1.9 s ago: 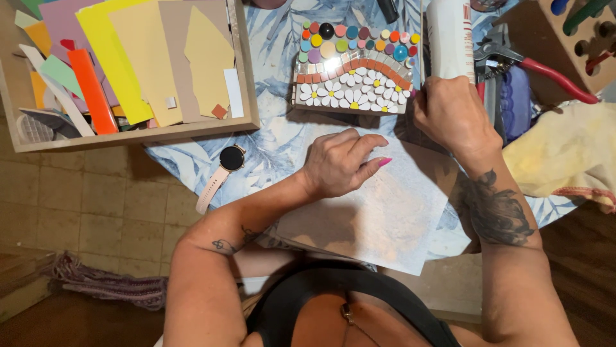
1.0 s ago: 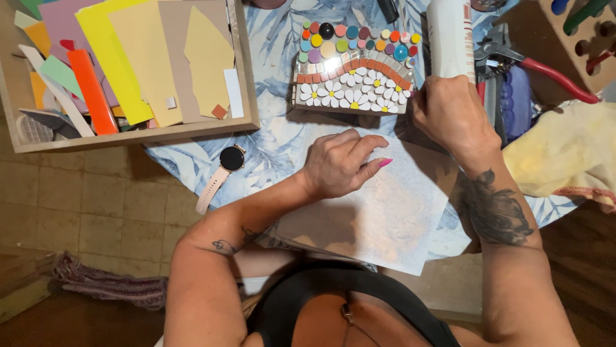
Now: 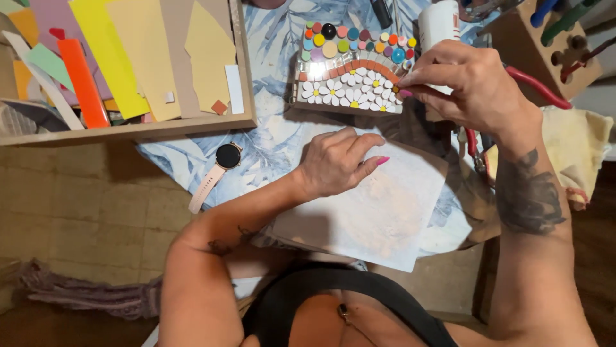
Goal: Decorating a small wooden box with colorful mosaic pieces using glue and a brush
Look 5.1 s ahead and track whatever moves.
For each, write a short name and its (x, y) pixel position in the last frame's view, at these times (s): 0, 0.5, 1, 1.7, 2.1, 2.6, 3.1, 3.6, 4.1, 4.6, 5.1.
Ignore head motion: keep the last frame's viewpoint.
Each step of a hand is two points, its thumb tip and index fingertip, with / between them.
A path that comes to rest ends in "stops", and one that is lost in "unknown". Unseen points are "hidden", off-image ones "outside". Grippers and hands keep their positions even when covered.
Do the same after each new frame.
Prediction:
right hand: (409, 94)/(402, 82) (418, 74)/(421, 66) (417, 91)/(417, 81) (410, 101)/(406, 88) (410, 98)/(407, 91) (410, 98)/(408, 90) (409, 102)/(408, 94) (403, 108)/(404, 96) (411, 90)/(411, 79) (409, 103)/(405, 93) (419, 123)/(418, 109)

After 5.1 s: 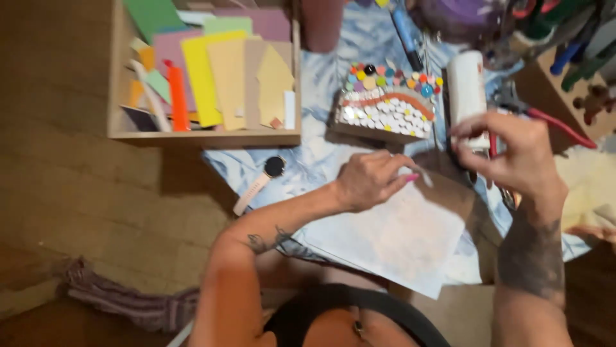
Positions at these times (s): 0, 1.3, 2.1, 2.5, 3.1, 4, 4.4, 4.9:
small white mosaic piece: hidden (406, 185) (413, 191) hidden hidden hidden (399, 228) (390, 231)
left hand: (414, 175)/(412, 164) (381, 183)/(393, 181) (394, 183)/(395, 191) (398, 197)/(398, 198) (366, 246)/(372, 233) (372, 270)/(375, 238) (386, 243)/(399, 229) (388, 241)/(390, 233)
right hand: (456, 145)/(456, 133) (397, 183)/(413, 181) (417, 184)/(415, 180) (408, 194)/(398, 199) (403, 223)/(411, 230) (438, 232)/(445, 228) (403, 231)/(405, 243) (398, 227)/(396, 244)

